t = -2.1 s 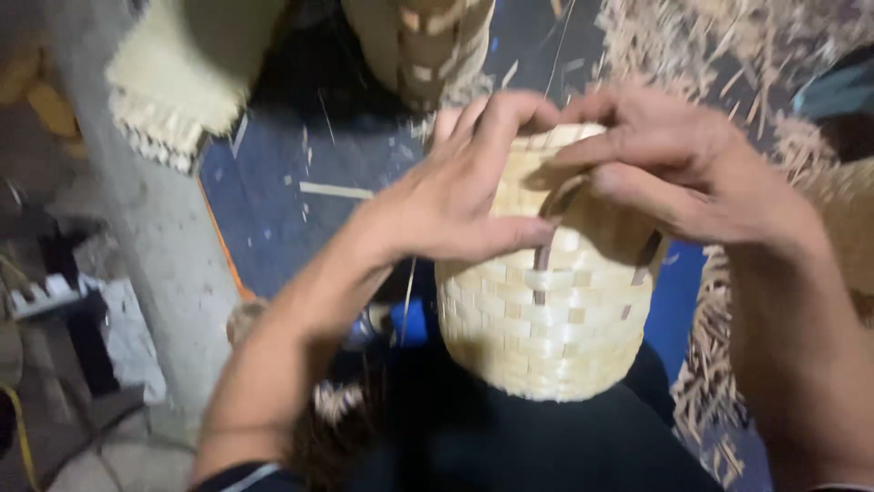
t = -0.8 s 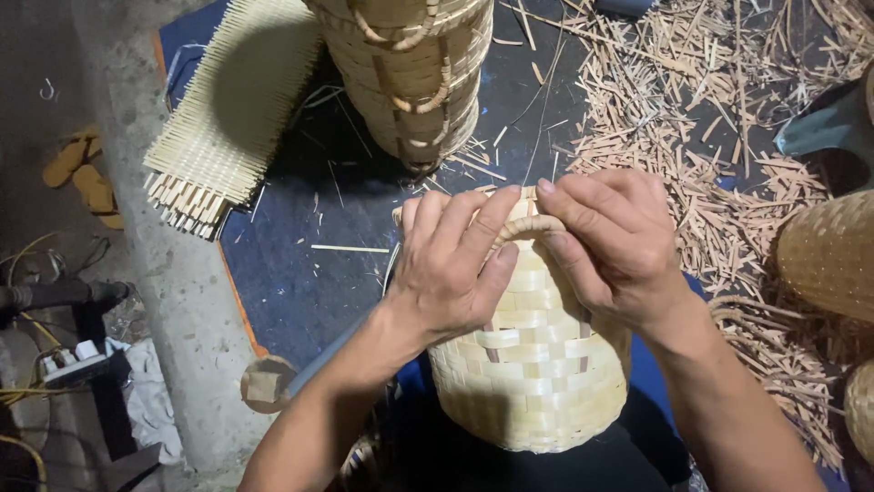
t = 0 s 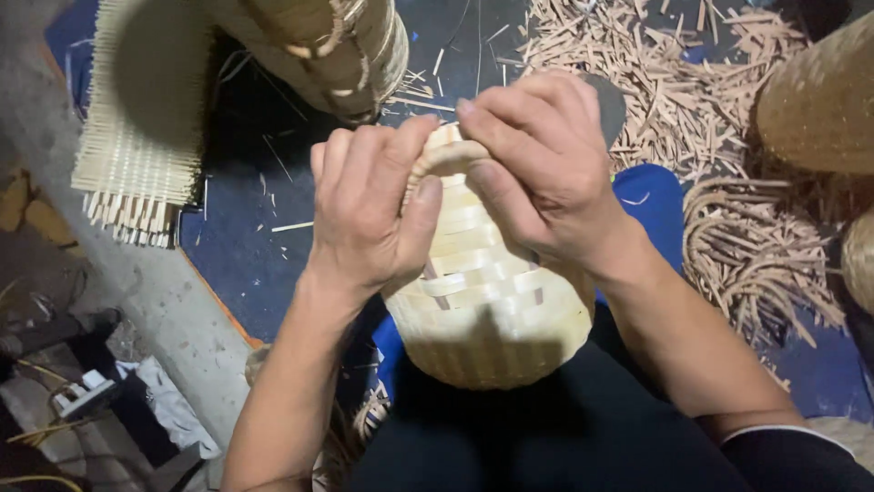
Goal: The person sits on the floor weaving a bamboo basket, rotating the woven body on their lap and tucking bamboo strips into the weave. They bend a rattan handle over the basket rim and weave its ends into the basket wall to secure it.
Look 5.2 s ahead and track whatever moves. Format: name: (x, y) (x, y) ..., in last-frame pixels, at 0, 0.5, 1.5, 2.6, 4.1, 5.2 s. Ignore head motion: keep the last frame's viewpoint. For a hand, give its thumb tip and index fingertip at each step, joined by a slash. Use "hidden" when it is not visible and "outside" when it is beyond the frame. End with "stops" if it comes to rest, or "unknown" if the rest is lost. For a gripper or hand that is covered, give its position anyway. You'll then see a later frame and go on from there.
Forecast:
woven bamboo basket: (485, 267) (496, 258) (578, 241) (564, 229) (506, 266) (522, 276)
curved rattan handle: (457, 153) (466, 141) (455, 261) (421, 261) (472, 103) (484, 92)
left hand: (437, 180)/(429, 120) (413, 204)/(408, 108) (490, 268)/(488, 215) (460, 271)/(422, 224) (430, 109)/(484, 108) (436, 93)/(500, 109)
right hand: (477, 161)/(470, 109) (547, 83)/(495, 81) (577, 215)/(562, 126) (570, 199)/(560, 109) (486, 136)/(515, 140) (502, 108)/(527, 118)

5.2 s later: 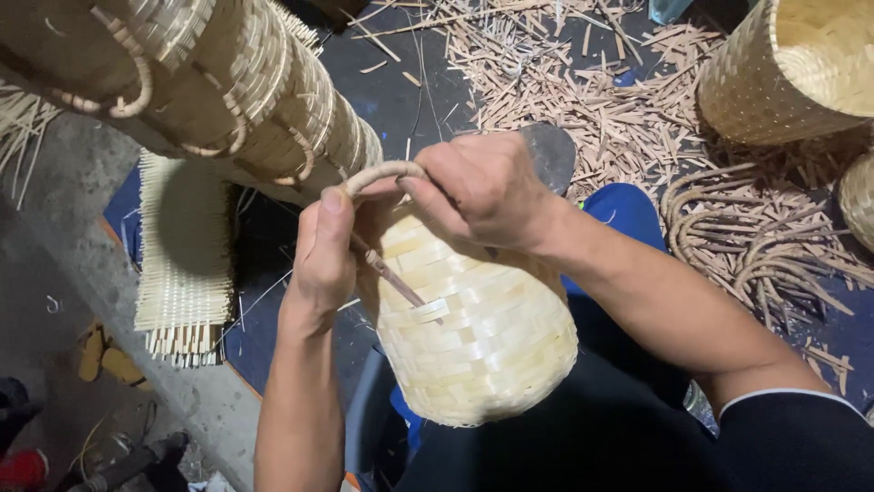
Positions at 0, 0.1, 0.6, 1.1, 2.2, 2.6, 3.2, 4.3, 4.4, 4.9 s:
woven bamboo basket: (467, 303) (466, 303) (472, 298) (484, 289) (494, 279) (494, 281) (495, 273) (469, 287) stops
curved rattan handle: (385, 171) (380, 173) (392, 165) (382, 157) (377, 136) (372, 136) (416, 132) (457, 140) (458, 143) (476, 129)
left hand: (336, 190)/(410, 175) (327, 194)/(402, 177) (341, 187)/(408, 168) (408, 237)/(347, 182) (505, 282)/(491, 255) (509, 278)/(480, 254) (453, 276)/(437, 257) (436, 277)/(424, 221) (445, 285)/(427, 227) (452, 259)/(439, 206)
right hand: (406, 177)/(429, 177) (400, 178)/(423, 178) (414, 177)/(436, 178) (408, 169)/(431, 163) (408, 157)/(421, 157) (410, 170)/(419, 158) (454, 170)/(459, 161) (463, 141)/(449, 131) (465, 140)/(454, 134) (495, 123)/(482, 125)

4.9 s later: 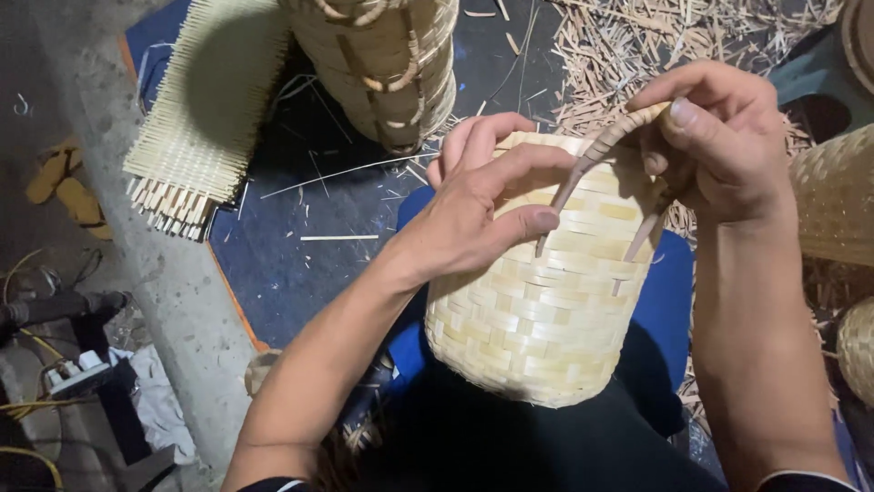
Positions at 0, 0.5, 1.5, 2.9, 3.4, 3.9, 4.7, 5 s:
woven bamboo basket: (546, 267) (553, 267) (560, 268) (585, 276) (573, 273) (578, 279) (594, 253) (593, 245)
curved rattan handle: (650, 113) (629, 132) (630, 143) (593, 145) (553, 127) (565, 124) (593, 123) (597, 118)
left hand: (557, 232)/(565, 175) (550, 261)/(551, 197) (550, 264)/(553, 196) (562, 175)/(581, 120) (527, 166)/(543, 115) (545, 191)/(543, 128) (614, 323)/(591, 272) (613, 325)/(590, 264)
right hand: (668, 118)/(646, 115) (622, 135)/(601, 129) (620, 147)/(595, 141) (599, 163)/(637, 178) (565, 143)/(597, 147) (570, 139)/(614, 145) (600, 147)/(618, 150) (608, 154)/(621, 161)

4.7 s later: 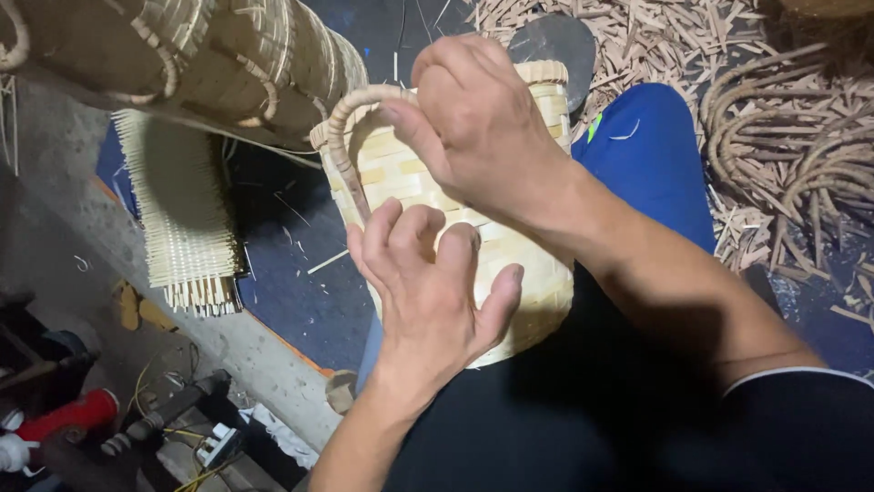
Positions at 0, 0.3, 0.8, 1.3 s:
woven bamboo basket: (457, 219) (446, 215) (461, 221) (513, 189)
curved rattan handle: (371, 94) (366, 91) (359, 146) (372, 260)
left hand: (519, 273)/(472, 234) (507, 282)/(456, 233) (311, 184)/(320, 172) (406, 260)/(382, 210)
right hand: (397, 113)/(422, 101) (406, 116)/(430, 111) (560, 29)/outside (511, 145)/(489, 67)

